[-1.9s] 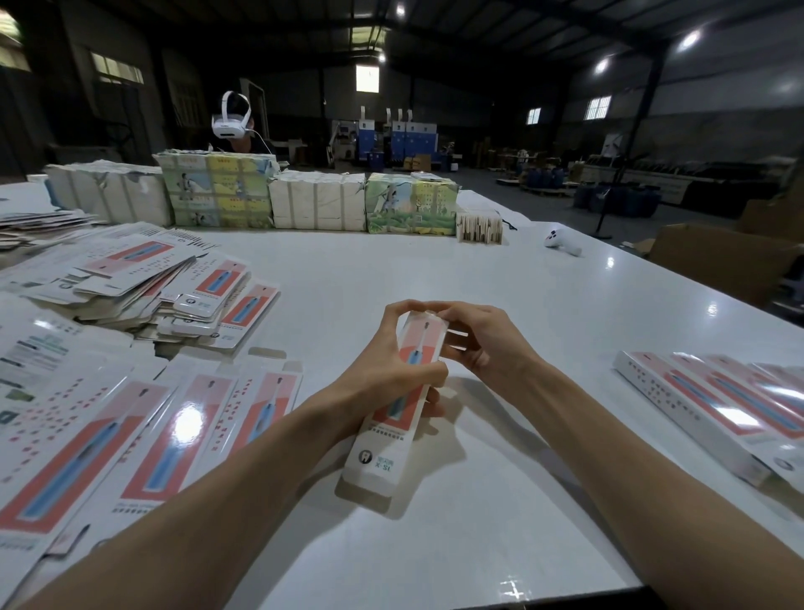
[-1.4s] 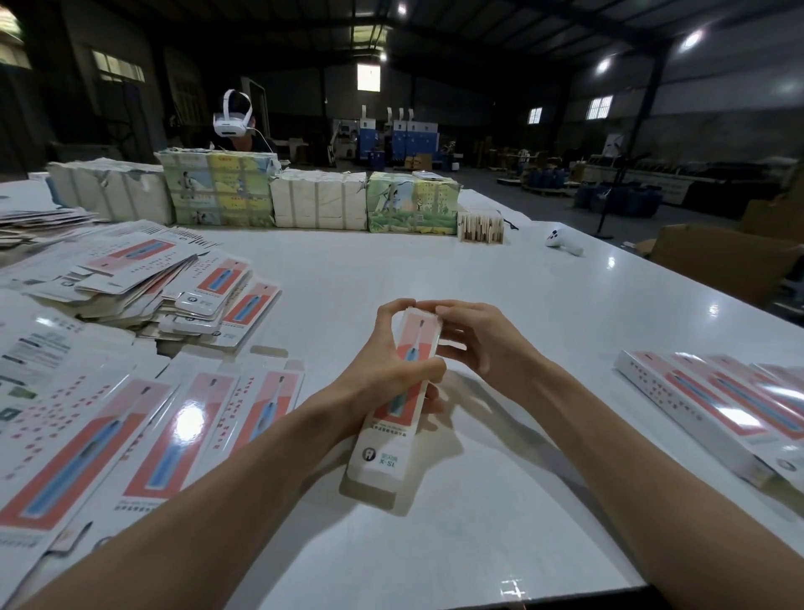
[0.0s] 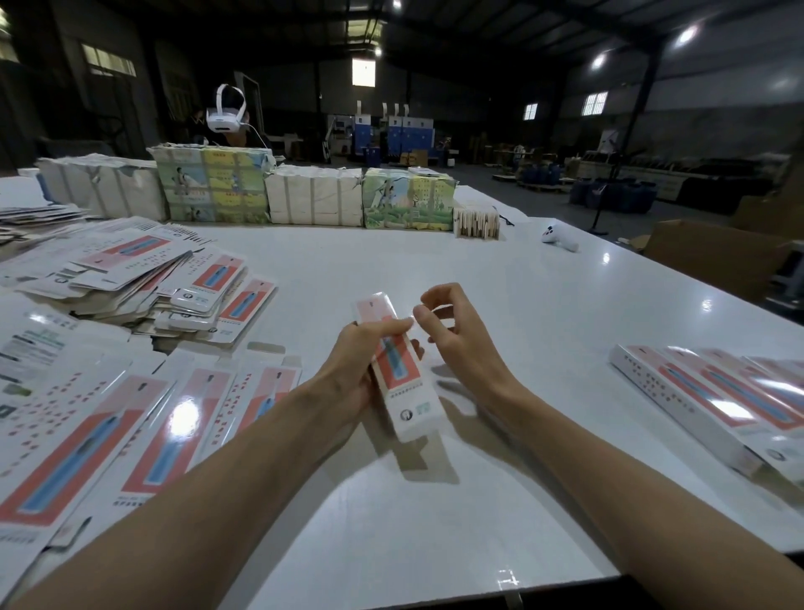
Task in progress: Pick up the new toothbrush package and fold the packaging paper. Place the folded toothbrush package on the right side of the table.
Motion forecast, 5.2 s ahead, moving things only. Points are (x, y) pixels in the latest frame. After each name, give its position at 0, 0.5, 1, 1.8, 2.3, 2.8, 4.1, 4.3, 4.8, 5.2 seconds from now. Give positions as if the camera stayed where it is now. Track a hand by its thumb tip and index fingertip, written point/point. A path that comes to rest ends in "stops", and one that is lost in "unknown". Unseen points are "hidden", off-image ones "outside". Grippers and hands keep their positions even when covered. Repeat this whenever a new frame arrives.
white and pink toothbrush package: (396, 361) (388, 346) (576, 382) (676, 380) stops
white and pink toothbrush package: (170, 440) (170, 440) (170, 440) (170, 440) (170, 440) (157, 456) (409, 393) (399, 390) stops
left hand: (413, 327)/(393, 326) (380, 293)/(393, 309) (448, 363)/(466, 362) (446, 369)/(464, 372) (417, 343)/(420, 339) (201, 412)/(141, 391) (442, 332)/(435, 353) (406, 294)/(429, 339) (391, 296)/(420, 339) (419, 287)/(443, 334)
right hand: (418, 306)/(423, 302) (373, 364)/(410, 344) (557, 382)/(562, 350) (506, 325)/(503, 322) (427, 331)/(421, 331) (435, 329)/(420, 333) (446, 295)/(439, 278) (424, 311)/(412, 309) (419, 307)/(416, 315) (425, 303)/(408, 311)

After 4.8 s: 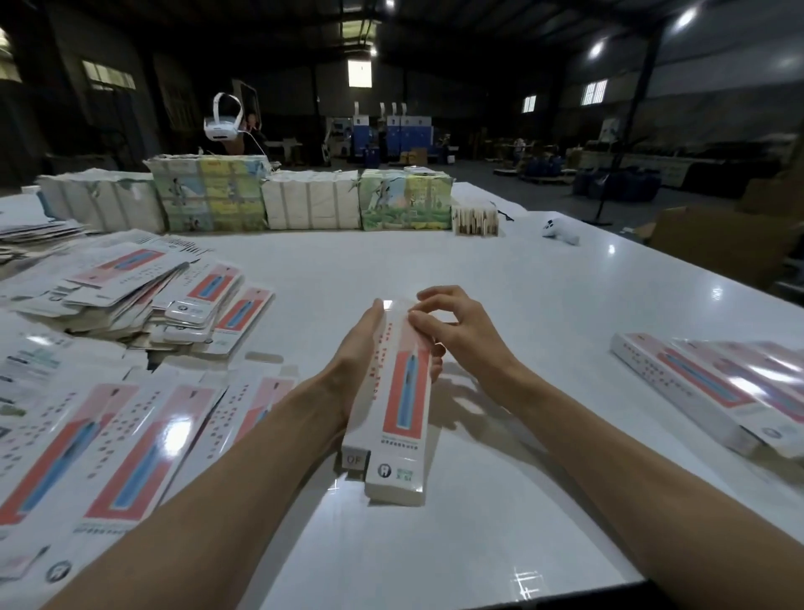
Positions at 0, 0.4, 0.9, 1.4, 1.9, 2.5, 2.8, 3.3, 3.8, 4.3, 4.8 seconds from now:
white and pink toothbrush package: (396, 396) (397, 396) (378, 377) (412, 367) (397, 375) (402, 388) (401, 386) (401, 387) (403, 391) (385, 390) (390, 384)
left hand: (384, 300)/(416, 343) (411, 291)/(438, 337) (365, 292)/(407, 324) (413, 292)/(393, 280) (442, 342)/(407, 295) (460, 357)/(432, 313) (458, 358)/(432, 313) (459, 362)/(424, 296) (462, 363)/(426, 290) (440, 350)/(405, 299) (439, 341)/(395, 305)
right hand: (413, 310)/(411, 319) (418, 306)/(402, 315) (403, 307)/(404, 299) (425, 288)/(433, 279) (424, 304)/(409, 306) (444, 299)/(433, 293) (445, 301)/(428, 294) (443, 290)/(428, 294) (445, 298)/(430, 303) (421, 310)/(415, 306) (422, 306)/(416, 301)

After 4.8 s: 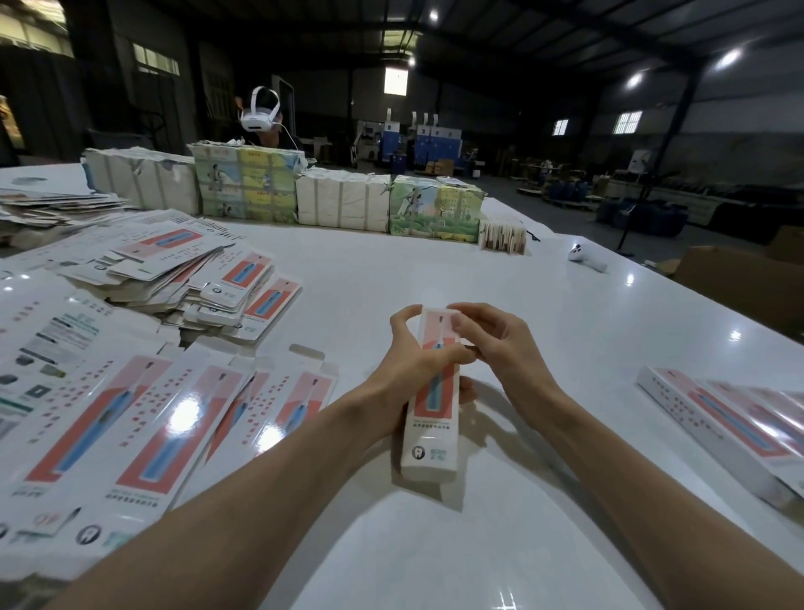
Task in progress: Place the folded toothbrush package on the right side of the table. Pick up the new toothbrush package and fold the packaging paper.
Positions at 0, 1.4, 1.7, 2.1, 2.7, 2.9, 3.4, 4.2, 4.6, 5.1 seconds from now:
white and pink toothbrush package: (435, 390) (702, 424) (735, 434) (780, 427) stops
white and pink toothbrush package: (289, 415) (289, 415) (289, 415) (289, 415) (289, 415) (281, 456) (339, 402) (458, 384) (459, 386) (444, 366)
left hand: (470, 352)/(426, 312) (476, 361)/(486, 357) (477, 368)/(492, 367) (442, 348)/(471, 353) (341, 381)/(296, 368) (313, 434)/(261, 391) (346, 390)/(317, 386) (475, 333)/(470, 354) (438, 311)/(473, 350) (430, 307)/(462, 343)
right hand: (456, 316)/(449, 310) (671, 413)/(681, 390) (692, 410)/(701, 390) (474, 330)/(473, 338) (471, 344)/(455, 345) (471, 343)/(455, 344) (471, 347)/(456, 349) (465, 313)/(457, 307) (474, 302)/(473, 317) (469, 302)/(473, 293)

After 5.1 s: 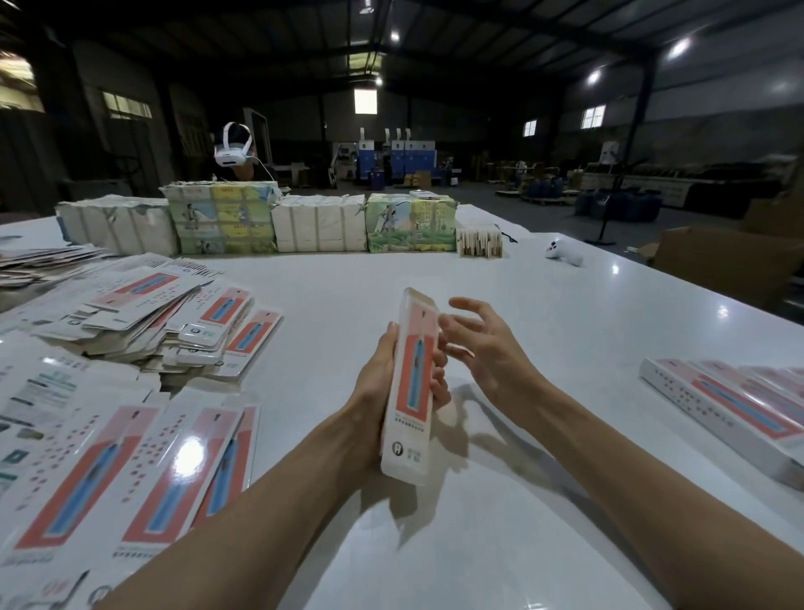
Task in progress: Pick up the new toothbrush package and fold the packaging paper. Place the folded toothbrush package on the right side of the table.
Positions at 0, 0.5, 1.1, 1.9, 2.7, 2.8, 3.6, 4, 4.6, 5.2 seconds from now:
white and pink toothbrush package: (413, 384) (414, 385) (423, 408) (422, 422) (428, 427) (430, 428) (412, 416) (413, 422) (416, 389) (402, 370)
left hand: (404, 324)/(439, 355) (408, 321)/(406, 303) (458, 366)/(408, 322) (469, 383)/(430, 327) (471, 391)/(432, 317) (471, 392)/(435, 317) (452, 375)/(418, 322) (449, 381)/(418, 334) (389, 325)/(417, 347) (385, 312)/(408, 326)
right hand: (440, 315)/(445, 305) (435, 317)/(436, 305) (430, 332)/(421, 324) (460, 330)/(437, 319) (455, 324)/(439, 325) (455, 324)/(439, 327) (434, 332)/(429, 326) (435, 337)/(431, 338) (424, 338)/(424, 337) (402, 388)/(416, 343)

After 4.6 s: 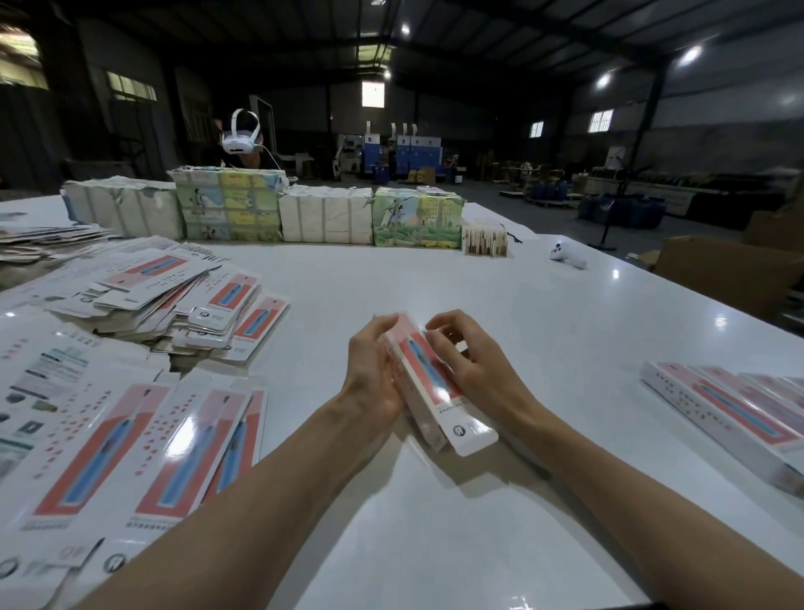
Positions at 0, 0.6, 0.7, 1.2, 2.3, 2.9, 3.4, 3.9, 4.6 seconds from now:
white and pink toothbrush package: (430, 377) (407, 360) (433, 358) (674, 411) (716, 398) stops
white and pink toothbrush package: (182, 465) (182, 465) (182, 465) (182, 465) (182, 465) (187, 462) (393, 373) (411, 392) (411, 393)
left hand: (398, 316)/(425, 340) (395, 304)/(416, 319) (420, 312)/(421, 323) (459, 370)/(465, 358) (398, 327)/(381, 339) (246, 440)/(203, 398) (420, 339)/(416, 332) (424, 318)/(436, 349) (419, 305)/(448, 356)
right hand: (433, 331)/(432, 330) (410, 378)/(424, 335) (448, 374)/(457, 328) (658, 408)/(663, 380) (436, 350)/(434, 356) (440, 353)/(429, 359) (451, 330)/(437, 330) (428, 320)/(420, 306) (435, 309)/(421, 320)

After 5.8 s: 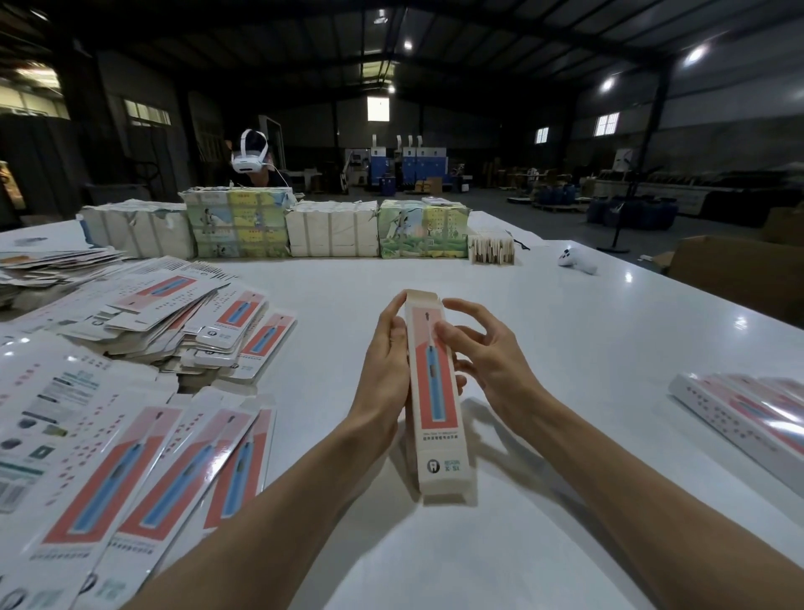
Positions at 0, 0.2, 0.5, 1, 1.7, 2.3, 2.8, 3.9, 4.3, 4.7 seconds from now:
white and pink toothbrush package: (435, 390) (439, 387) (430, 396) (423, 412) (424, 419) (426, 419) (418, 412) (422, 377) (413, 364) (512, 358)
left hand: (408, 316)/(409, 291) (439, 321)/(428, 305) (469, 371)/(418, 311) (467, 383)/(433, 330) (472, 395)/(443, 331) (474, 394)/(444, 318) (460, 381)/(426, 325) (394, 319)/(420, 343) (396, 314)/(424, 337) (456, 360)/(449, 350)
right hand: (439, 321)/(444, 305) (445, 319)/(445, 304) (439, 325)/(437, 313) (463, 322)/(462, 318) (461, 323)/(448, 329) (465, 331)/(450, 333) (443, 332)/(439, 325) (421, 342)/(411, 348) (396, 381)/(413, 337) (505, 376)/(506, 332)

